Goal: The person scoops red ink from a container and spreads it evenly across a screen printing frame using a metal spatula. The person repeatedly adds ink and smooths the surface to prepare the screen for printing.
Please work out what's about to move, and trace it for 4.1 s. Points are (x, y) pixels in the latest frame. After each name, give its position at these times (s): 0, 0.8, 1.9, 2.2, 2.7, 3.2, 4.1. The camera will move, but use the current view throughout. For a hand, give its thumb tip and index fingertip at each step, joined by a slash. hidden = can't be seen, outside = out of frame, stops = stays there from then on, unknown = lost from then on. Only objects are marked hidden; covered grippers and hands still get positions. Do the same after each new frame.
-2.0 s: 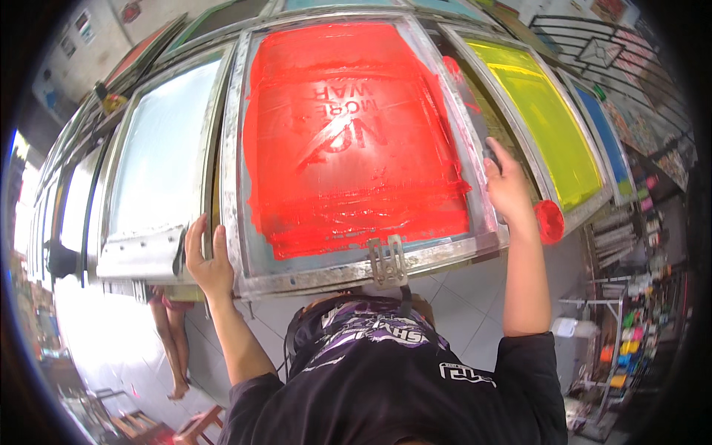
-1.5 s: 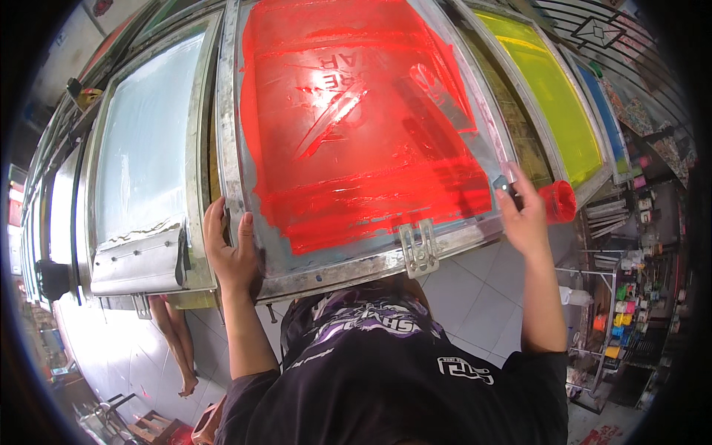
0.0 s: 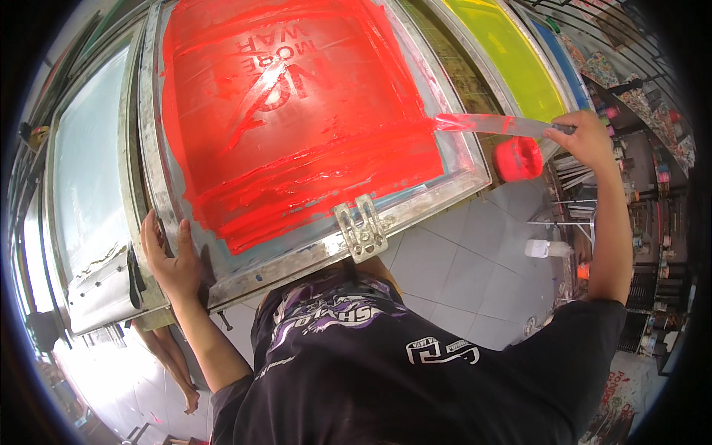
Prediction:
long metal spatula with grey handle: (506, 125) (490, 115) (346, 116) (272, 145) (459, 111) (464, 134) (388, 128)
left hand: (182, 222)/(153, 211) (190, 217)/(162, 196) (188, 251)/(172, 233) (189, 257)/(173, 234) (182, 267)/(164, 242) (183, 268)/(165, 241) (186, 272)/(164, 244)
right hand: (550, 135)/(558, 125) (530, 120)/(535, 110) (400, 94)/(410, 81) (327, 115)/(341, 104) (512, 108)/(512, 99) (509, 129)/(513, 119) (451, 123)/(450, 114)

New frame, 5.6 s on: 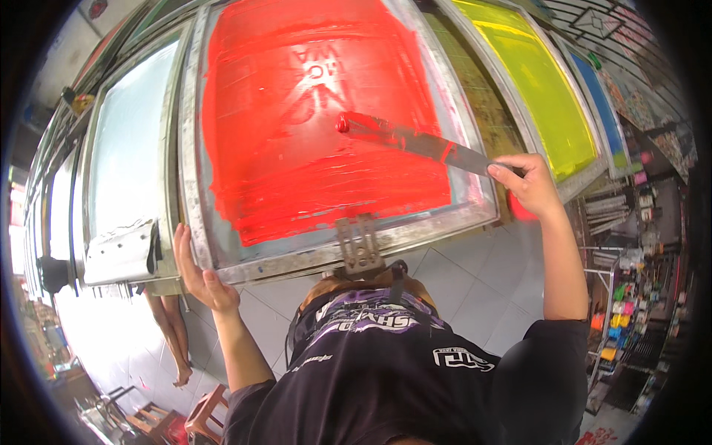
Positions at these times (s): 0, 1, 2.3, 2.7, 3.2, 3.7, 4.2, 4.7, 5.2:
long metal spatula with grey handle: (432, 146) (568, 219) (590, 239) (578, 231) (558, 219) (548, 210) (537, 206) (547, 242) (569, 259)
red ink container: (520, 206) (520, 206) (520, 206) (520, 206) (520, 206) (524, 192) stops
left hand: (203, 269)/(185, 227) (519, 230)/(498, 196) (520, 227)/(496, 191) (517, 227)/(499, 193) (515, 221)/(491, 182) (520, 213)/(496, 176) stops
right hand: (490, 171)/(490, 167) (588, 253)/(597, 243) (623, 267)/(620, 252) (600, 273)/(605, 253) (567, 256)/(553, 242) (558, 251)/(548, 229) (540, 256)/(546, 240) (560, 289)/(561, 270) (586, 303)/(589, 282)

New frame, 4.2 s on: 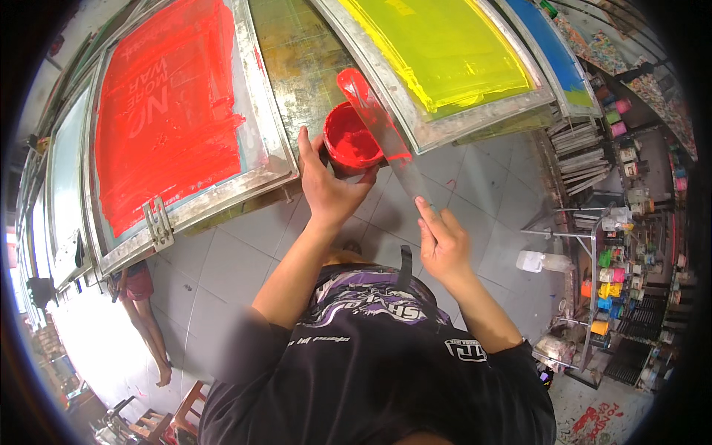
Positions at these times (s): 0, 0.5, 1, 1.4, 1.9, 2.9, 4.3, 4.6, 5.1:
long metal spatula with grey handle: (396, 154) (425, 202) (464, 223) (438, 166) (380, 147) (466, 240) (464, 194) (382, 153) (447, 221)
right hand: (421, 223)/(417, 198) (463, 268)/(454, 241) (508, 292)/(505, 259) (459, 244)/(457, 212) (405, 208)/(400, 180) (514, 302)/(497, 266) (499, 273)/(493, 240) (422, 220)/(405, 185) (494, 288)/(476, 254)

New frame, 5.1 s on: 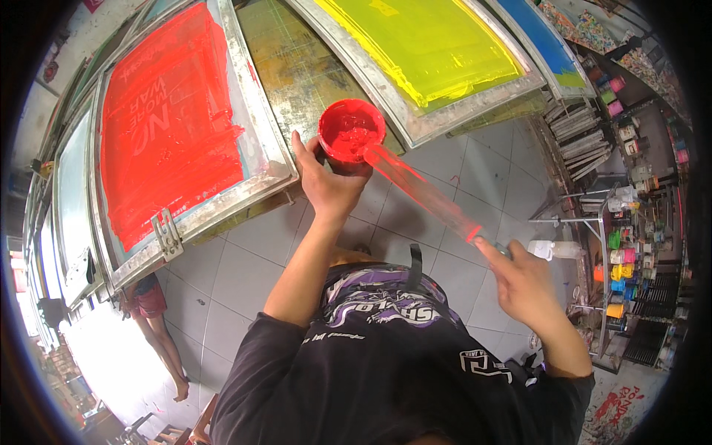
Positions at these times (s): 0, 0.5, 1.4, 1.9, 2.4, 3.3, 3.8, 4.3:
long metal spatula with grey handle: (447, 210) (435, 175) (459, 237) (433, 200) (535, 153) (291, 149) (203, 101) (215, 38)
left hand: (368, 161)/(295, 133) (370, 160)/(294, 133) (372, 158)/(292, 132) (372, 158)/(297, 130) (372, 179)/(290, 150) (105, 276)/(88, 290) (113, 240)/(91, 239) (110, 243)/(94, 242)
right hand: (500, 274)/(478, 240) (474, 231)/(459, 210) (503, 272)/(491, 257) (476, 236)/(460, 222) (514, 222)/(522, 192) (305, 219)/(317, 181) (203, 137)/(217, 97) (225, 68)/(237, 38)

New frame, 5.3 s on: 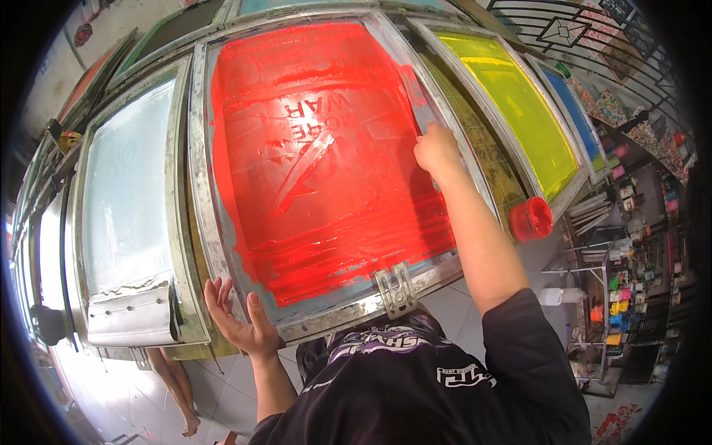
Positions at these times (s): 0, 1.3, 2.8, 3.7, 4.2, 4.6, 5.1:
long metal spatula with grey handle: (424, 116) (368, 129) (299, 145) (555, 246) (536, 239) (547, 264) (564, 274)
left hand: (249, 295)/(207, 281) (256, 297)/(214, 281) (259, 297)/(219, 285) (517, 260)/(508, 230) (521, 237)/(499, 208) stops
right hand: (425, 141)/(430, 133) (364, 151)/(377, 141) (309, 158)/(298, 149) (559, 282)/(559, 263) (543, 278)/(547, 259) (561, 300)/(559, 279) (586, 311)/(581, 289)

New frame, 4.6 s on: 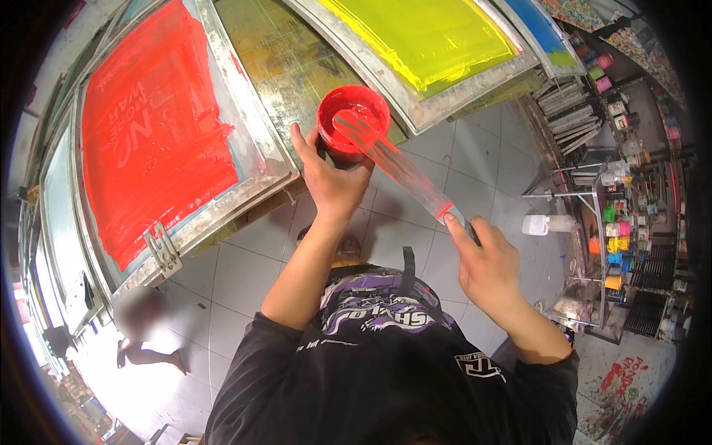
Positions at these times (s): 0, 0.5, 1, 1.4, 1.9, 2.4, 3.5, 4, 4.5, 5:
long metal spatula with grey handle: (426, 194) (458, 212) (445, 159) (403, 156) (441, 199) (486, 204) (508, 123) (353, 31) (344, 24) (375, 22)
left hand: (369, 152)/(294, 124) (368, 151)/(294, 124) (371, 150)/(296, 122) (365, 155)/(294, 121) (368, 154)/(296, 121) (365, 155)/(296, 122) (379, 153)/(300, 119) (379, 146)/(300, 118) stops
right hand: (468, 255)/(450, 219) (514, 281)/(494, 242) (479, 209)/(467, 179) (429, 191)/(420, 166) (471, 236)/(459, 216) (507, 249)/(501, 221) (560, 164)/(553, 142) outside outside outside

